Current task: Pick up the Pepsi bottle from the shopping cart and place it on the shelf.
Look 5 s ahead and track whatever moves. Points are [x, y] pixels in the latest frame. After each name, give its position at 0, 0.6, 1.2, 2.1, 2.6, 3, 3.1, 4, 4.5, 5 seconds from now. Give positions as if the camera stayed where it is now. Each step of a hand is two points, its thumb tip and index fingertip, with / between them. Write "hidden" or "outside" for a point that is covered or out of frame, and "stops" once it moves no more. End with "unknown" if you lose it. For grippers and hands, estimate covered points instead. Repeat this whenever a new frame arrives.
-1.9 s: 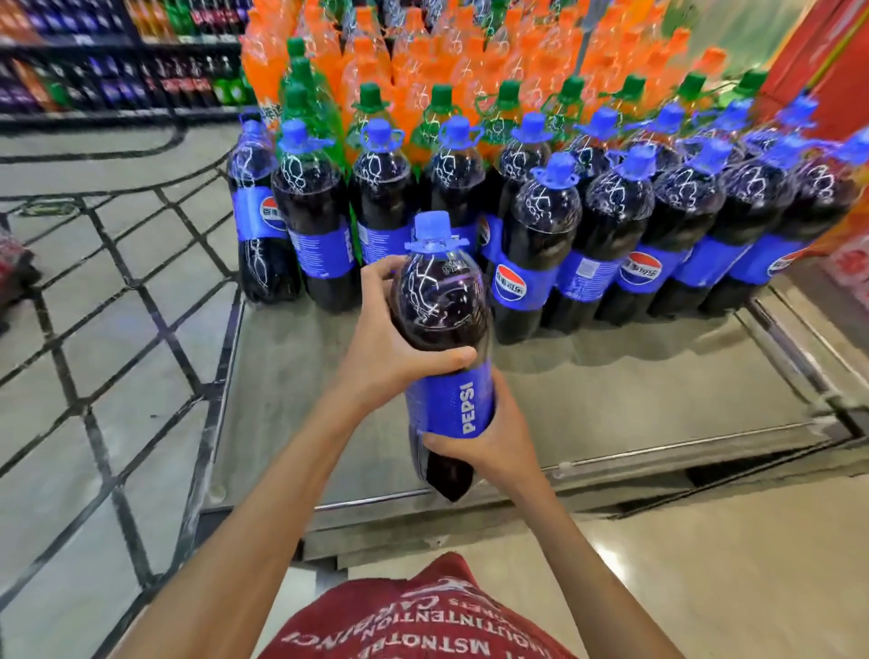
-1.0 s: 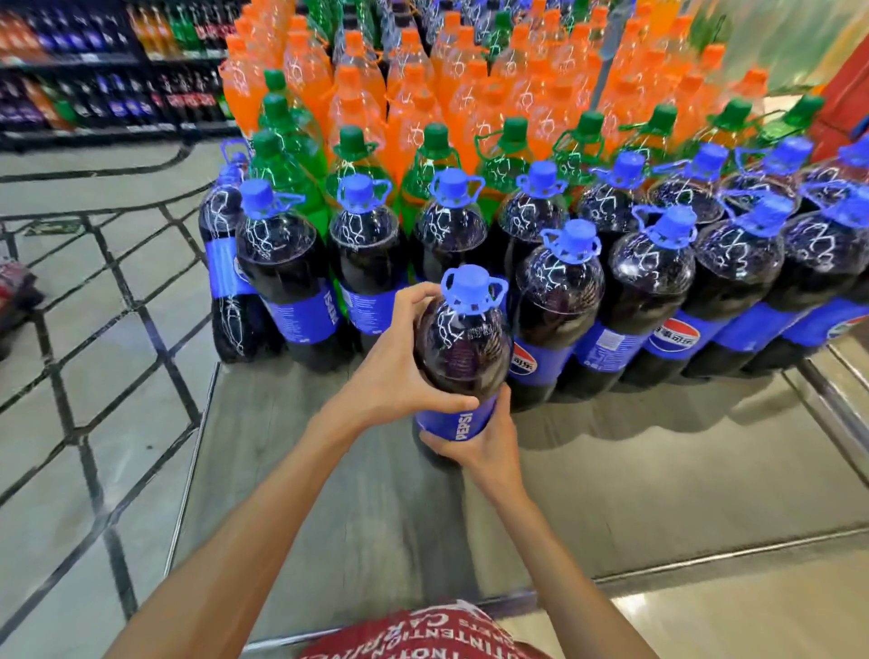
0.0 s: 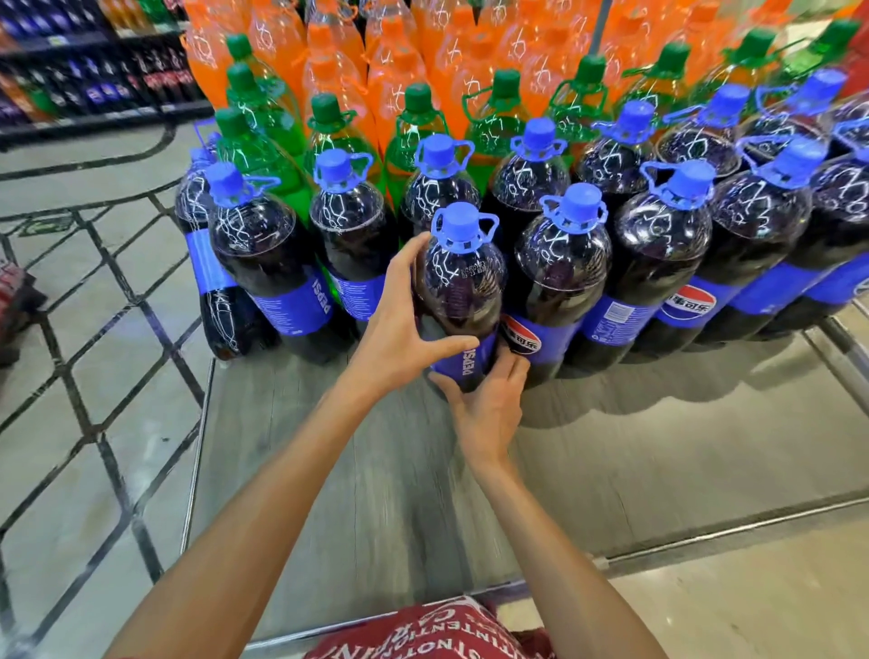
left hand: [475, 344]/[425, 240] [459, 347]/[413, 252] [431, 370]/[408, 310] [446, 556]/[477, 486] outside unknown
right hand: [429, 369]/[497, 340] [438, 375]/[499, 340] [460, 407]/[494, 352] outside/[628, 648] outside unknown

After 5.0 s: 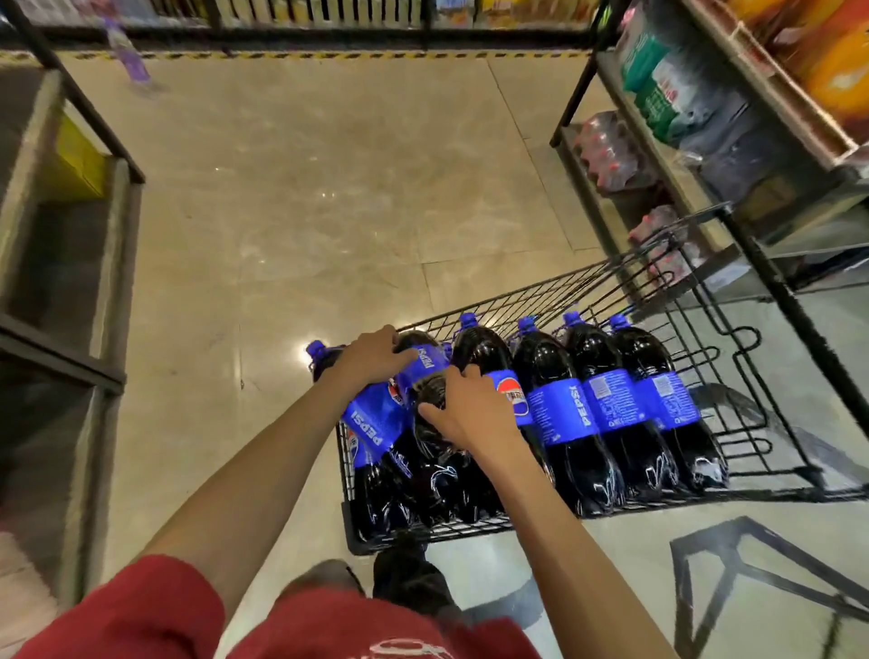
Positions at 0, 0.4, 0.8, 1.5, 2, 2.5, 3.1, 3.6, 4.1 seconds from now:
large Pepsi bottle: [432, 387] [432, 387] [428, 385] [429, 385] [433, 388] [434, 371] [420, 313] [292, 330] outside
left hand: [415, 350]/[394, 343] [427, 338]/[400, 340] [444, 328]/[408, 358] [446, 328]/[393, 345] [448, 334]/[399, 344] [451, 326]/[411, 324] [439, 273]/[372, 236] [327, 304]/[169, 247] outside
right hand: [422, 403]/[450, 372] [412, 395]/[448, 371] [403, 397]/[461, 366] [402, 398]/[461, 374] [402, 397]/[466, 373] [402, 390]/[471, 362] [400, 398]/[475, 336] [316, 456]/[370, 345] outside

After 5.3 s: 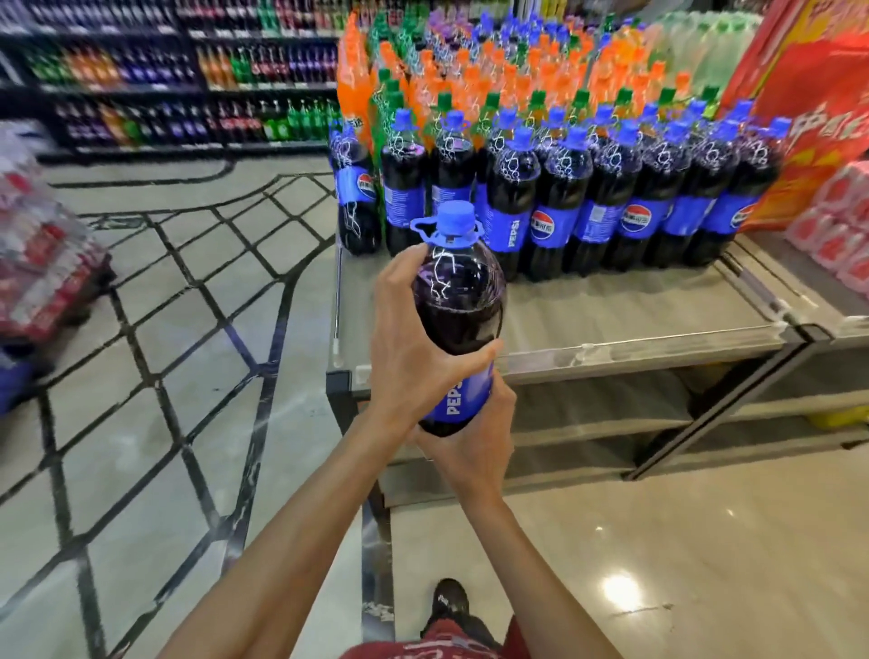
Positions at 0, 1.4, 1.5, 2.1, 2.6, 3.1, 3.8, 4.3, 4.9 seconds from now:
large Pepsi bottle: [458, 326] [454, 266] [456, 266] [463, 265] [469, 269] [468, 265] [463, 251] [470, 248] [463, 251]
left hand: [496, 346]/[423, 252] [459, 214]/[432, 160] [460, 215]/[435, 161] [470, 219]/[447, 161] [473, 226]/[453, 169] [461, 230]/[450, 168] [462, 213]/[443, 162] [462, 212]/[440, 164] [442, 257]/[445, 239]
right hand: [404, 424]/[486, 368] [414, 276]/[465, 254] [416, 274]/[466, 254] [424, 266]/[478, 251] [429, 274]/[482, 255] [438, 281]/[480, 261] [439, 262]/[475, 257] [438, 264]/[474, 259] [488, 297]/[505, 293]

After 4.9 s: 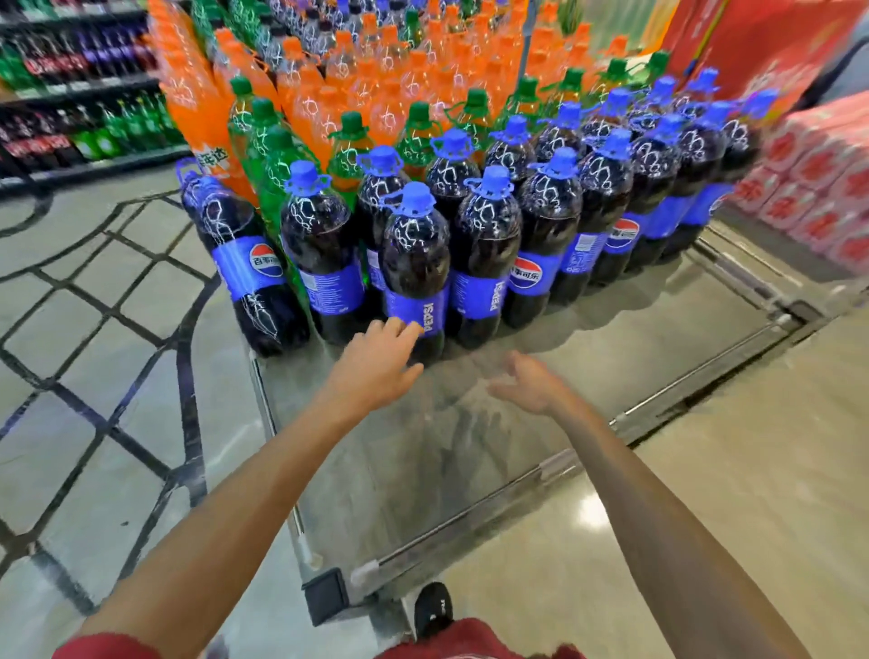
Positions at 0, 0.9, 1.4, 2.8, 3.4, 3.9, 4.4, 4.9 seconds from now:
left hand: [420, 366]/[413, 333] outside/[822, 633] outside outside outside outside outside unknown
right hand: [488, 392]/[503, 373] outside outside outside outside outside outside outside

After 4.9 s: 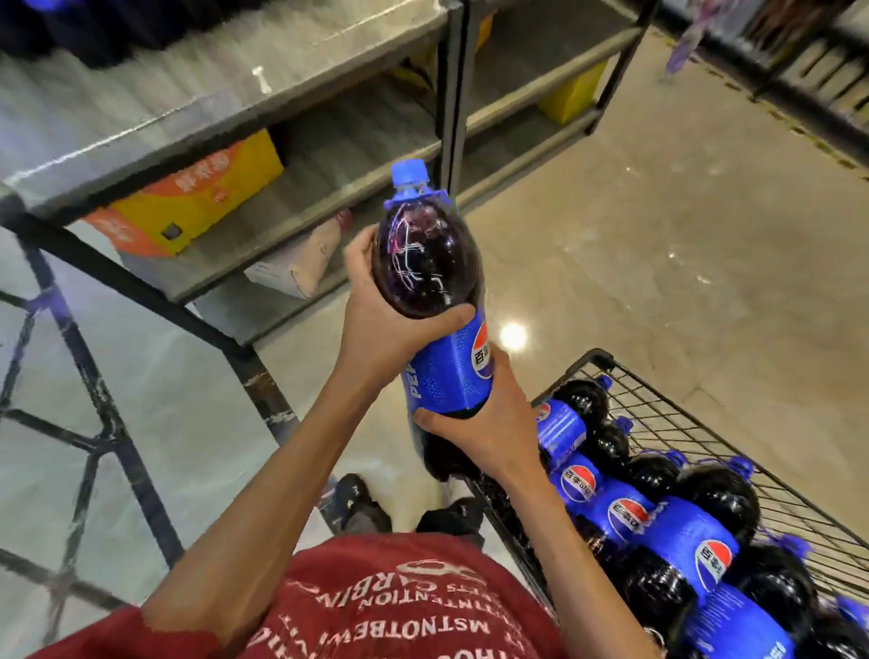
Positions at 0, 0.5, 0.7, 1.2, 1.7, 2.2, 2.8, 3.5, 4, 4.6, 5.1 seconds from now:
large Pepsi bottle: [440, 333] [135, 297] [40, 289] outside outside outside outside outside outside outside outside
left hand: [466, 314]/[391, 236] [132, 280]/outside [9, 269]/outside outside outside outside outside outside outside outside outside
right hand: [416, 413]/[462, 356] [122, 408]/[162, 298] [43, 401]/[90, 287] outside outside/[14, 52] outside outside outside outside/[23, 28] outside/[28, 13] outside/[28, 17]

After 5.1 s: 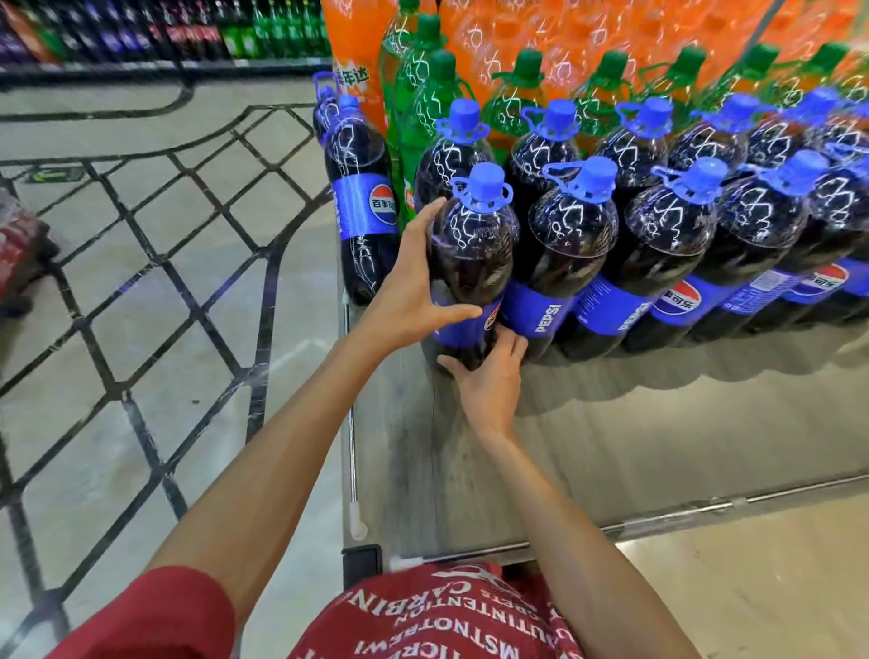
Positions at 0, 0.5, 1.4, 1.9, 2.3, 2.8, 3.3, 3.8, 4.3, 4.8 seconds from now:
large Pepsi bottle: [470, 269] [466, 269] [449, 274] [449, 274] hidden hidden hidden hidden hidden hidden
left hand: [480, 309]/[434, 209] [482, 317]/[431, 212] [572, 446]/[567, 383] outside outside unknown
right hand: [439, 358]/[489, 332] [464, 358]/[492, 330] [671, 490]/[694, 439] outside outside unknown

